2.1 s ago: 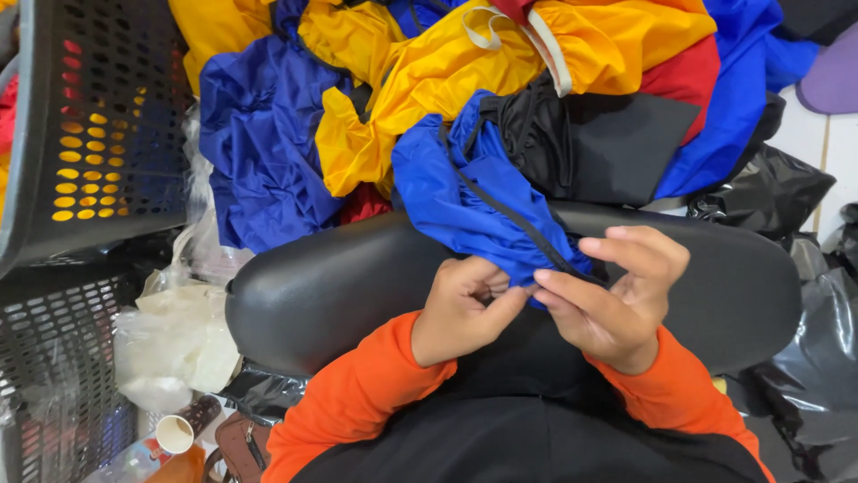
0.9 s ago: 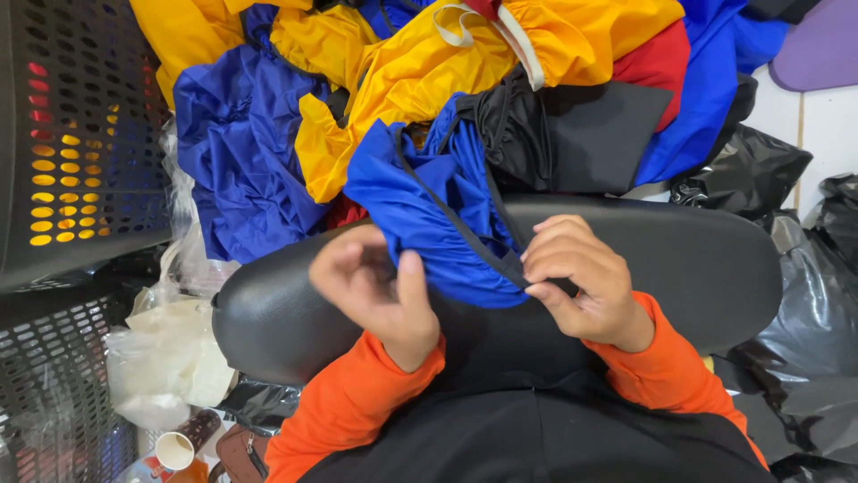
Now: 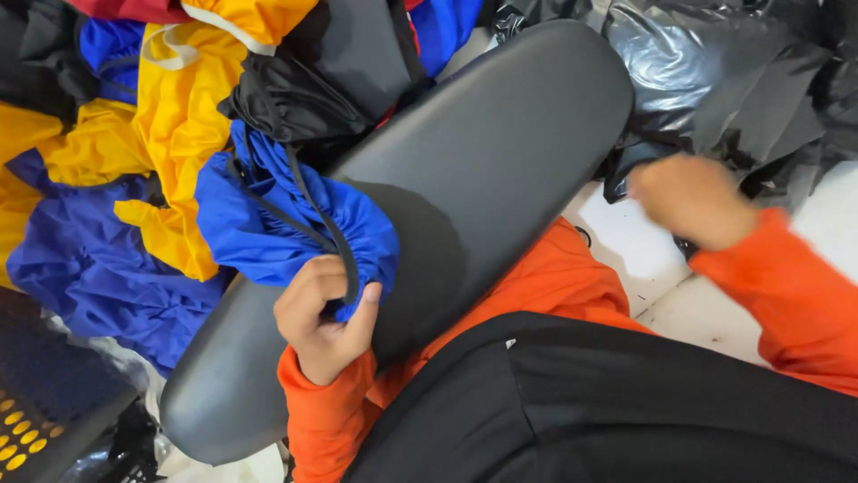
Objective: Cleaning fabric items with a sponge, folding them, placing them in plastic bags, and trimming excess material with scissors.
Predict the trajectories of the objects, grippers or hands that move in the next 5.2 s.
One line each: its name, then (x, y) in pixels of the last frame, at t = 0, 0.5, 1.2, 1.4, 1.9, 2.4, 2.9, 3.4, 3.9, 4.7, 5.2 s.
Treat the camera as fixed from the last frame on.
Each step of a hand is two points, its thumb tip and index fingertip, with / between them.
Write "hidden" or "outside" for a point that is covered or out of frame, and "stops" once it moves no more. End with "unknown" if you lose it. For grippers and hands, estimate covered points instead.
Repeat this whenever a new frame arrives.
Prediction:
bright blue fabric cover with black elastic trim: (295, 221) (343, 214) (331, 223) (325, 218) (333, 219) (320, 221) (321, 221) (320, 226) (322, 233) stops
yellow sponge: hidden hidden hidden (583, 249) (543, 215) (516, 209) stops
black-handled scissors: hidden hidden hidden hidden hidden hidden hidden (660, 286) (489, 297) (477, 293) (476, 291)
left hand: (376, 290)/(358, 295) (426, 272)/(423, 243) (417, 281)/(404, 254) (409, 283)/(397, 258) (395, 283)/(388, 268) (392, 275)/(383, 258) (401, 276)/(389, 254) (396, 275)/(385, 254) (415, 293)/(397, 269) stops
right hand: (635, 196)/(642, 195) (572, 292)/(574, 281) (589, 248)/(598, 231) (605, 254)/(609, 248) (606, 207)/(600, 199) (595, 289)/(593, 260) (598, 280)/(592, 265) (674, 300)/(651, 287) (495, 307)/(495, 275) (481, 297)/(480, 275) (477, 301)/(481, 275)

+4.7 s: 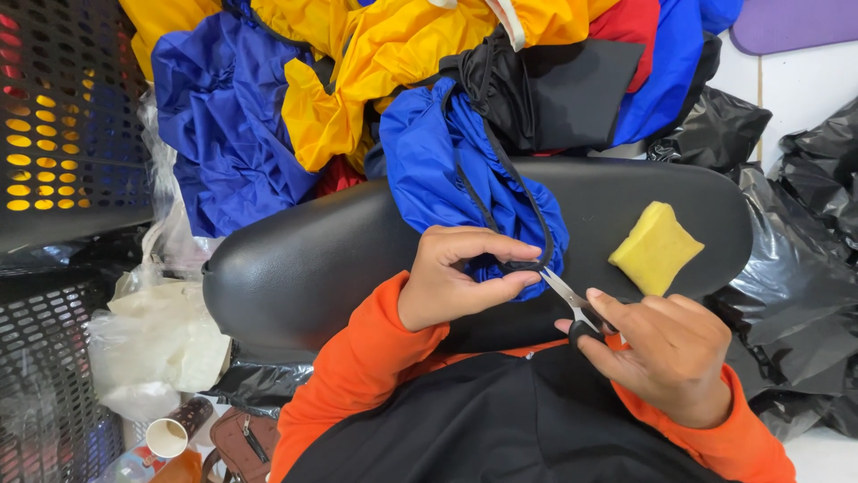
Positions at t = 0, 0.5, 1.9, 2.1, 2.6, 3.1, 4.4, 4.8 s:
bright blue fabric cover with black elastic trim: (469, 181) (468, 184) (467, 181) (465, 180) (468, 184) (465, 184) (543, 332) (460, 215)
black-handled scissors: (579, 309) (579, 306) (589, 285) (608, 290) (588, 284) (596, 280) (827, 303) (550, 149)
left hand: (529, 284)/(532, 254) (529, 284)/(531, 255) (511, 249)/(518, 244) (504, 241)/(515, 239) (528, 291)/(531, 223) (536, 308)/(543, 239) (396, 177)/(452, 129) (514, 198)/(521, 153)
right hand: (577, 314)/(596, 293) (572, 316)/(595, 294) (547, 282)/(578, 261) (558, 282)/(600, 268) (541, 280)/(581, 264) (549, 278)/(584, 258) (713, 346)/(753, 283) (522, 210)/(517, 138)

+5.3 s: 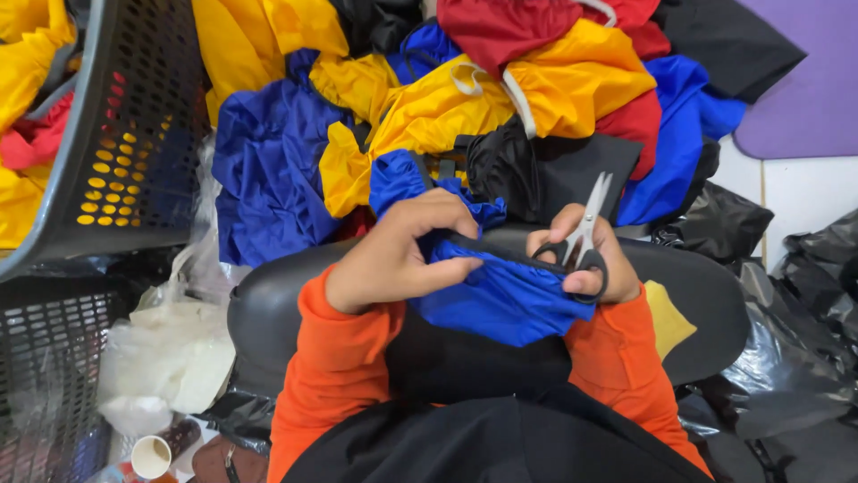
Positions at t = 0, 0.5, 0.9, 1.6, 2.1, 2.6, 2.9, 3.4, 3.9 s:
bright blue fabric cover with black elastic trim: (489, 275) (484, 261) (476, 254) (455, 258) (482, 249) (476, 238) (472, 234) (459, 254) (471, 262)
black-handled scissors: (585, 235) (602, 224) (610, 234) (608, 264) (611, 249) (585, 260) (586, 262) (589, 260) (603, 255)
left hand: (476, 260)/(475, 250) (433, 240)/(447, 239) (429, 243)/(470, 153) (349, 238)/(349, 234) (432, 222)/(451, 157) (486, 264)/(442, 274) (457, 268)/(402, 284) (391, 252)/(330, 266) (422, 205)/(389, 224)
right hand: (559, 291)/(555, 235) (571, 276)/(577, 227) (578, 293)/(580, 232) (572, 314)/(577, 269) (565, 293)/(578, 259) (534, 286)/(552, 261) (541, 266)/(558, 253) (554, 275)/(581, 235) (570, 288)/(576, 249)

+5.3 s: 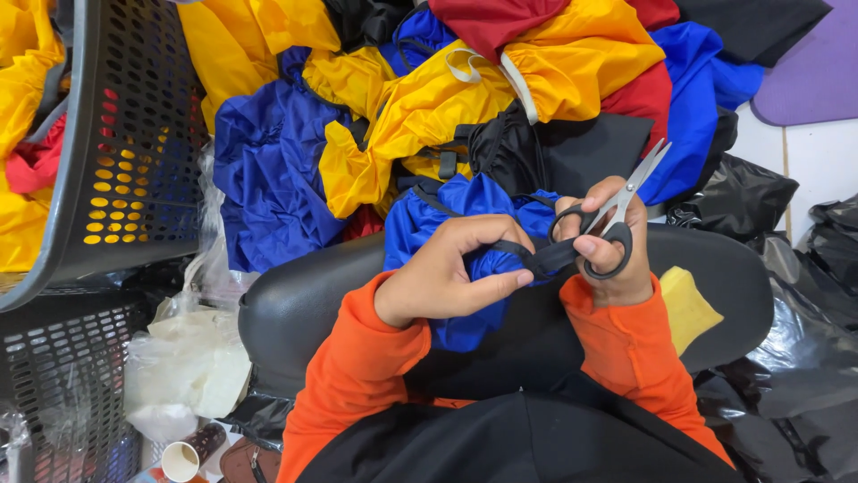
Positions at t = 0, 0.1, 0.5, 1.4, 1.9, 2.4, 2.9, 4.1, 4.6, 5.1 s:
black-handled scissors: (618, 204) (619, 199) (621, 225) (572, 286) (565, 291) (568, 292) (566, 296) (559, 295) (568, 305) (559, 299)
left hand: (529, 279)/(515, 275) (525, 277)/(514, 269) (511, 255)/(494, 236) (504, 254)/(477, 239) (499, 275)/(476, 252) (501, 274)/(481, 254) (503, 281)/(481, 263) (499, 280)/(476, 263) (492, 273)/(476, 255) (493, 275)/(481, 256)
right hand: (576, 242)/(592, 210) (577, 232)/(591, 200) (561, 254)/(586, 206) (601, 340)/(552, 314) (605, 334)/(556, 324) (609, 334)/(561, 325) (607, 333)/(558, 327) (603, 338)/(559, 324) (614, 347)/(560, 332) (611, 333)/(557, 330)

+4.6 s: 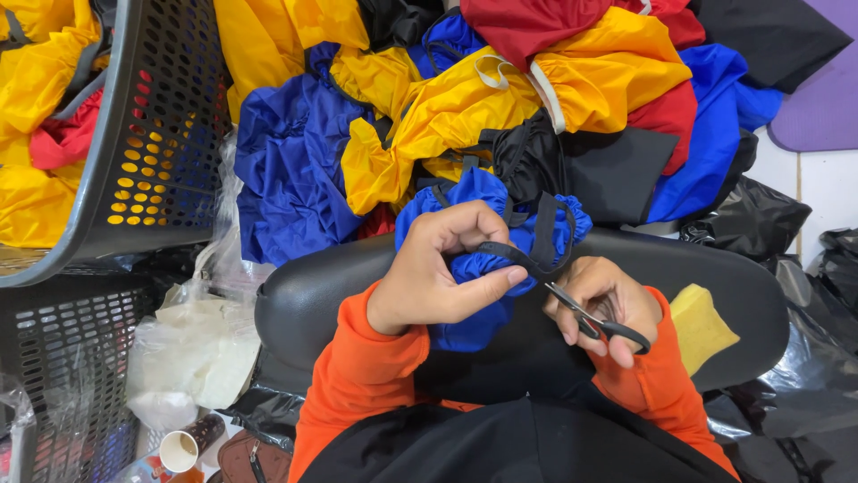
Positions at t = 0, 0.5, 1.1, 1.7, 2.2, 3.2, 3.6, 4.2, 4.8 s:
bright blue fabric cover with black elastic trim: (483, 255) (483, 255) (483, 255) (484, 254) (485, 254) (471, 256) (469, 257) (495, 228) (486, 225)
black-handled scissors: (586, 315) (577, 309) (577, 311) (593, 320) (573, 312) (603, 214) (620, 212) (667, 256) (636, 260)
left hand: (512, 279)/(498, 260) (513, 281)/(502, 261) (510, 288)/(502, 265) (513, 286)/(501, 262) (514, 294)/(511, 266) (502, 241)/(530, 221) (515, 269)/(541, 220) (533, 269)/(532, 302) (512, 257)/(530, 275)
right hand: (634, 359)/(575, 341) (630, 344)/(572, 340) (636, 342)/(579, 346) (651, 366)/(577, 347) (634, 355)/(570, 349) (580, 246)/(569, 211) (609, 246)/(624, 159) (694, 316)/(657, 252) (612, 330)/(593, 246)

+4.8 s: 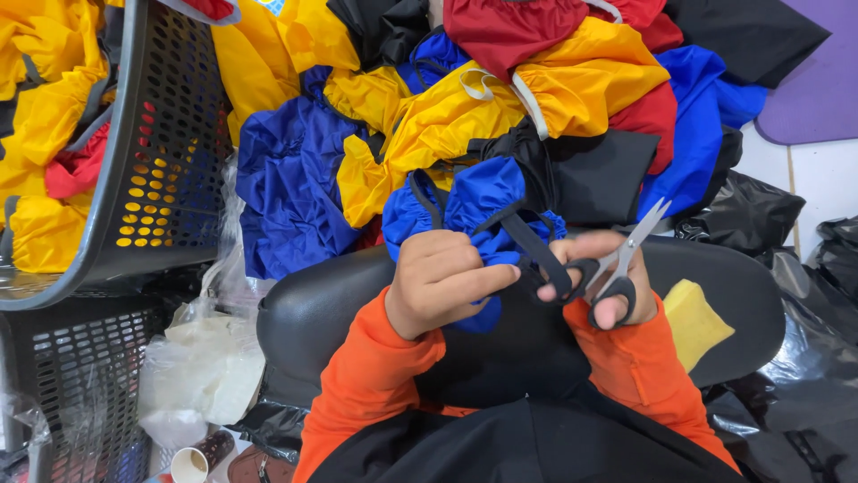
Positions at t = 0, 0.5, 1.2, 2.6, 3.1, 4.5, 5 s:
bright blue fabric cover with black elastic trim: (475, 228) (470, 234) (466, 234) (475, 230) (474, 227) (472, 242) (482, 259)
black-handled scissors: (622, 255) (602, 254) (560, 269) (542, 276) (538, 277) (566, 263) (603, 306)
left hand: (497, 256)/(517, 274) (486, 241)/(520, 273) (523, 251)/(527, 213) (496, 251)/(498, 251) (487, 248)/(497, 253) (500, 280)/(499, 263) (422, 188)/(416, 201)
right hand: (604, 325)/(580, 244) (594, 320)/(574, 213) (543, 324)/(523, 273) (521, 285)/(545, 264) (517, 285)/(535, 268) (529, 290)/(540, 233) (578, 347)/(569, 320)

